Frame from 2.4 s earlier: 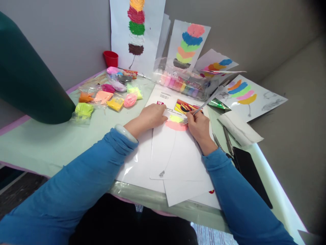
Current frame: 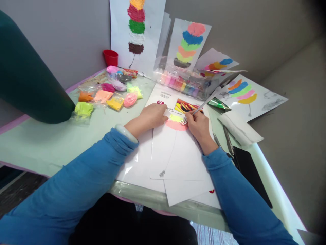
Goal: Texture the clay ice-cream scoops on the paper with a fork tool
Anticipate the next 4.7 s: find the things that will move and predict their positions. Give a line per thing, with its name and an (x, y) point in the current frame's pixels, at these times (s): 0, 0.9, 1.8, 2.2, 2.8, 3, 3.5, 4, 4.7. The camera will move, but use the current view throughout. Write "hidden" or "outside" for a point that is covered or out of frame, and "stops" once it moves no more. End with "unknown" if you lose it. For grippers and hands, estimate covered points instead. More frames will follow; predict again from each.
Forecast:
metal fork: (200, 107) (201, 107) (204, 106) (206, 106) (207, 106) (208, 106) (205, 106) (207, 106) (208, 106)

